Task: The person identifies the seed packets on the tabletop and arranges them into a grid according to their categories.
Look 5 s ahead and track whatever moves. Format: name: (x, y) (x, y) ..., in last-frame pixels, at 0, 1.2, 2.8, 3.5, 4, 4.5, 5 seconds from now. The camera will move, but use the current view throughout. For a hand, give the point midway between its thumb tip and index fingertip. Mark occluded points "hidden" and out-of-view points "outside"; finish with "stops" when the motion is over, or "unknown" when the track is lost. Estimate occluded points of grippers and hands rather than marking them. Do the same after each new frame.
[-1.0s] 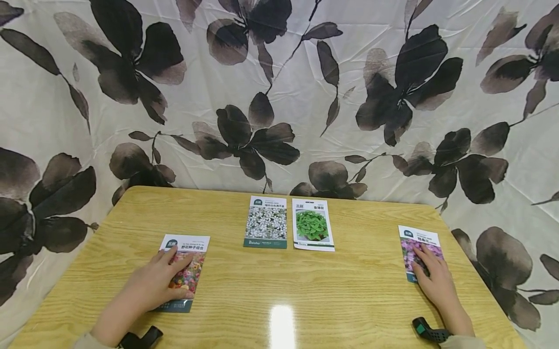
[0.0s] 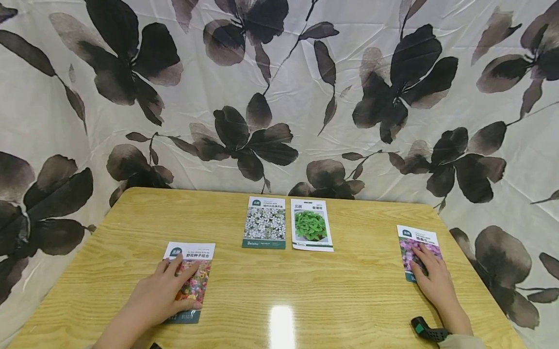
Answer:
multicolored wildflower seed packet: (183, 280) (188, 285) (210, 291) (217, 294) (219, 295) (222, 295) (226, 295)
left hand: (197, 282) (201, 284) (223, 289) (229, 293) (231, 294) (234, 294) (239, 294)

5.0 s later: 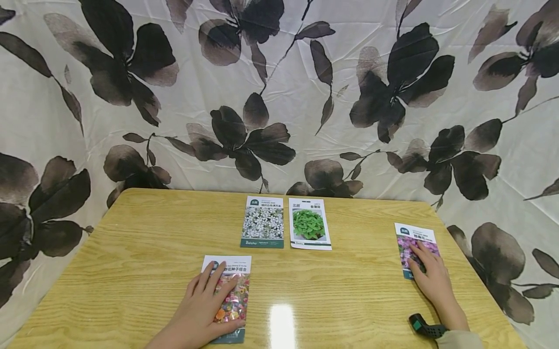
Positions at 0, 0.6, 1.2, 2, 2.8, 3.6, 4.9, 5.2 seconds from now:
multicolored wildflower seed packet: (223, 297) (231, 296) (238, 295) (248, 295) (256, 293) stops
left hand: (236, 296) (244, 296) (252, 295) (261, 293) (269, 291) (261, 295) stops

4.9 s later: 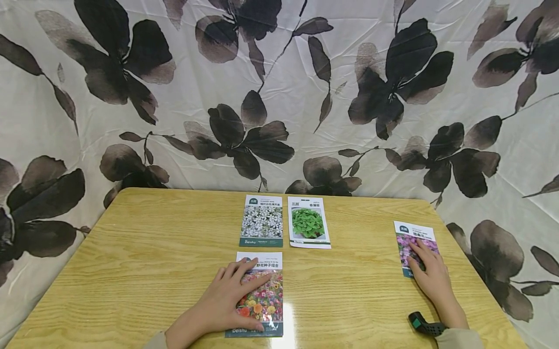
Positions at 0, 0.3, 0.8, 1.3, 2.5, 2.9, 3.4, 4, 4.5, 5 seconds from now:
purple flower seed packet: (420, 250) (420, 250) (420, 250) (418, 252) (415, 263) (412, 265) (410, 268) stops

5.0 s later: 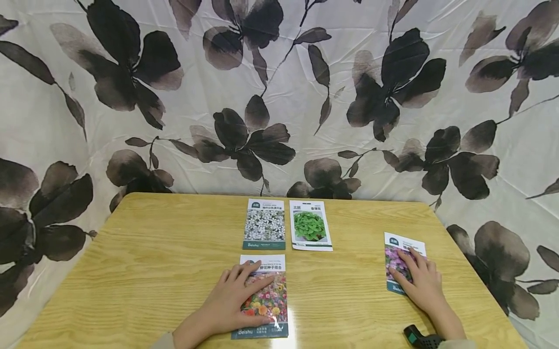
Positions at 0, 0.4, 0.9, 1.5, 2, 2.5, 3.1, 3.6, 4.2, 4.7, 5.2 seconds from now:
purple flower seed packet: (407, 265) (405, 267) (400, 267) (393, 268) (390, 270) (389, 273) (387, 274) (386, 276) (385, 279) (382, 280) (381, 283)
right hand: (383, 258) (380, 261) (375, 262) (368, 263) (366, 265) (364, 269) (364, 274) (363, 277) (361, 281) (358, 283) (356, 282)

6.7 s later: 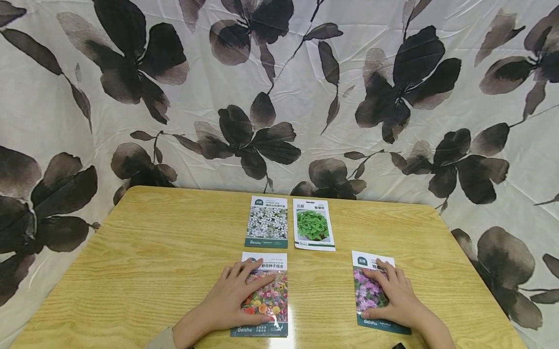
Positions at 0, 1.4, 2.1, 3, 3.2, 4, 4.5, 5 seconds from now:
purple flower seed packet: (378, 290) (366, 294) (359, 297) (351, 297) (349, 298) (342, 299) (338, 299) (332, 298)
right hand: (351, 289) (338, 295) (332, 297) (324, 298) (322, 299) (316, 299) (311, 299) (306, 299)

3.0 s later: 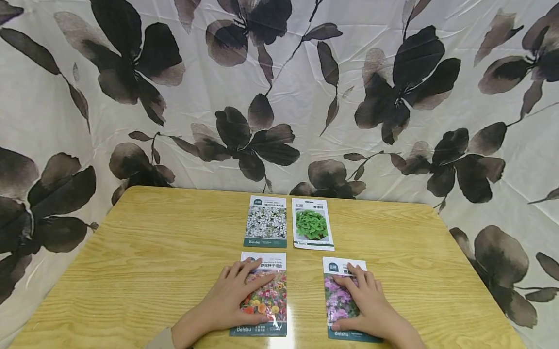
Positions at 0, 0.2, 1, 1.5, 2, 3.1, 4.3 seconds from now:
purple flower seed packet: (349, 297) (347, 298) (340, 298) (336, 299) (330, 298) (319, 294) hidden
right hand: (322, 297) (320, 298) (314, 299) (310, 299) (304, 299) (293, 296) unknown

